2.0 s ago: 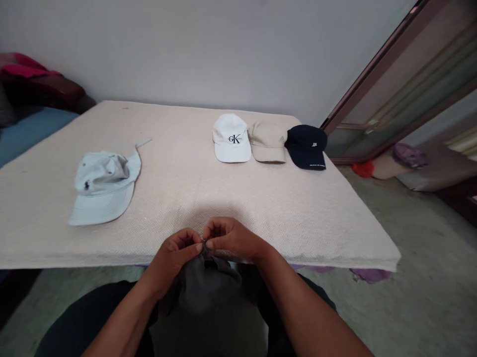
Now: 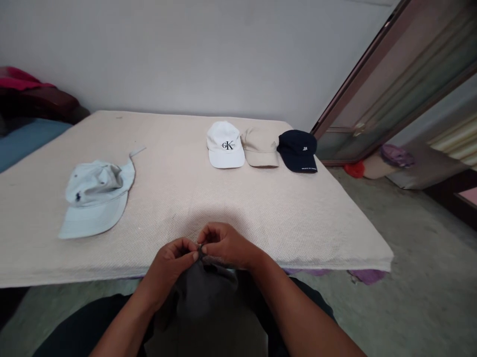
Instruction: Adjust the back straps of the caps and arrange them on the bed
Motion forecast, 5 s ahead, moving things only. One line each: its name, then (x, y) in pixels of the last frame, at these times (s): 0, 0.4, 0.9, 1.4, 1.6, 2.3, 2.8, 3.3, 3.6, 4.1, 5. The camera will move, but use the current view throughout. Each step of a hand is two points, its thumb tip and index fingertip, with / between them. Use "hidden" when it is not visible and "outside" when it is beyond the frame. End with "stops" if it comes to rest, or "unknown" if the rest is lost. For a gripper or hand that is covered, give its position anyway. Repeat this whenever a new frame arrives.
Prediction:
gray cap with white lettering: (206, 290) (202, 290) (197, 290) (196, 292) (196, 292) (198, 292) (197, 295) (196, 295) (198, 294) (198, 292) (202, 289)
left hand: (201, 251)/(195, 252) (198, 248)/(192, 246) (199, 243)/(194, 240) (200, 244)/(195, 244) (198, 244)/(193, 245) (200, 249)/(197, 249) (202, 254)/(198, 255) (200, 252)/(197, 255) (202, 252)/(199, 255) (201, 253)/(195, 256) (200, 254)/(197, 259)
right hand: (201, 252)/(200, 245) (204, 247)/(204, 238) (206, 241)/(203, 236) (205, 239)/(206, 243) (201, 243)/(203, 244) (203, 250)/(205, 248) (205, 256)/(207, 253) (203, 251)/(204, 251) (203, 253)/(207, 250) (202, 254)/(206, 250) (204, 258)/(199, 249)

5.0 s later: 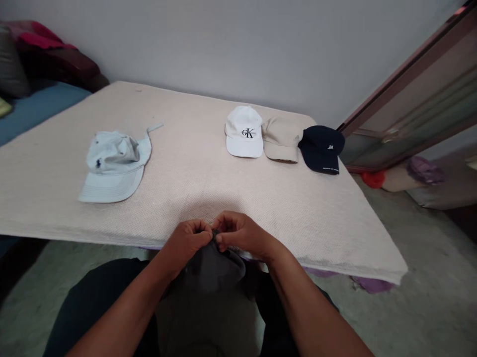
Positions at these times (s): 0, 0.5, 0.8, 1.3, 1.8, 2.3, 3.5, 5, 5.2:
gray cap with white lettering: (213, 268) (212, 268) (212, 267) (214, 264) (213, 268) (217, 266) (230, 330) (235, 301) (237, 293)
left hand: (213, 235)/(210, 240) (211, 235)/(205, 239) (212, 234)/(206, 237) (208, 231)/(206, 234) (216, 227)/(210, 233) (209, 226)/(212, 229) (205, 269)/(199, 283) (205, 232)/(198, 240) (202, 213)/(200, 226)
right hand: (217, 240)/(213, 230) (214, 245)/(211, 234) (214, 242)/(212, 233) (216, 235)/(220, 227) (216, 239)/(217, 231) (220, 241)/(219, 232) (240, 262)/(235, 259) (311, 265)/(287, 256) (318, 267)/(296, 251)

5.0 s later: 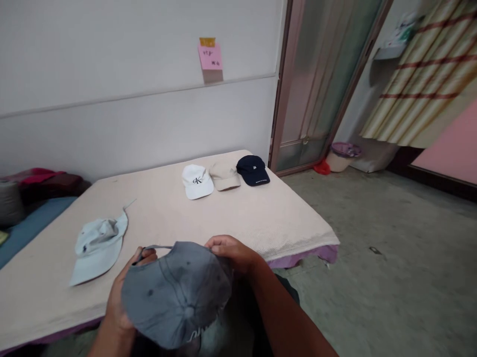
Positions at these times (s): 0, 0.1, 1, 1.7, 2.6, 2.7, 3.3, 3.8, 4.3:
gray cap with white lettering: (179, 295) (184, 293) (199, 261) (272, 207) stops
left hand: (151, 256)/(147, 262) (154, 249)/(152, 256) (170, 238)/(171, 227) (240, 225)/(239, 226) (237, 226)/(238, 228) (237, 226)/(238, 228) (233, 229)/(235, 230) (115, 279)/(115, 268) (86, 280)/(89, 265)

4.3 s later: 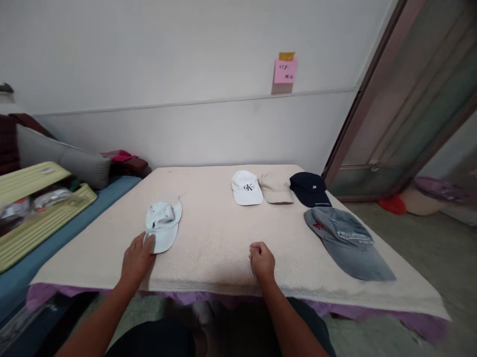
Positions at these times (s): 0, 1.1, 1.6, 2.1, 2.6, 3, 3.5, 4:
pale blue cap: (162, 225) (223, 296) (232, 332) outside outside outside outside outside
left hand: (151, 250)/(154, 238) outside/(244, 343) (195, 322)/(208, 318) outside outside (203, 353)/(215, 338) outside outside
right hand: (253, 248)/(251, 248) (251, 279)/(235, 283) (254, 352)/(244, 325) outside outside/(256, 350) outside outside outside

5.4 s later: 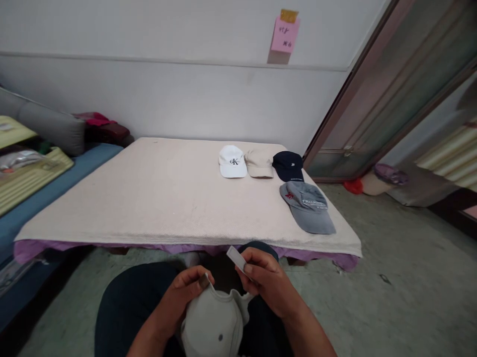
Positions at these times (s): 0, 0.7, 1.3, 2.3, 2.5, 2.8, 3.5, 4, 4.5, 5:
pale blue cap: (213, 322) (213, 325) (211, 328) stops
left hand: (208, 279)/(210, 283) (212, 279)/(214, 286) (211, 281)/(212, 289) (213, 284)/(212, 294) (215, 287)/(213, 298) (216, 290)/(212, 299) (217, 292)/(213, 303) (217, 289)/(214, 300) (217, 286)/(219, 293) (217, 286)/(218, 295)
right hand: (241, 265)/(240, 272) (229, 275)/(234, 285) (228, 278)/(233, 288) (227, 288)/(229, 294) (227, 292)/(230, 296) (226, 289)/(231, 294) (226, 295)/(228, 297) (226, 290)/(227, 293) (220, 279)/(223, 284) (219, 286)/(222, 286)

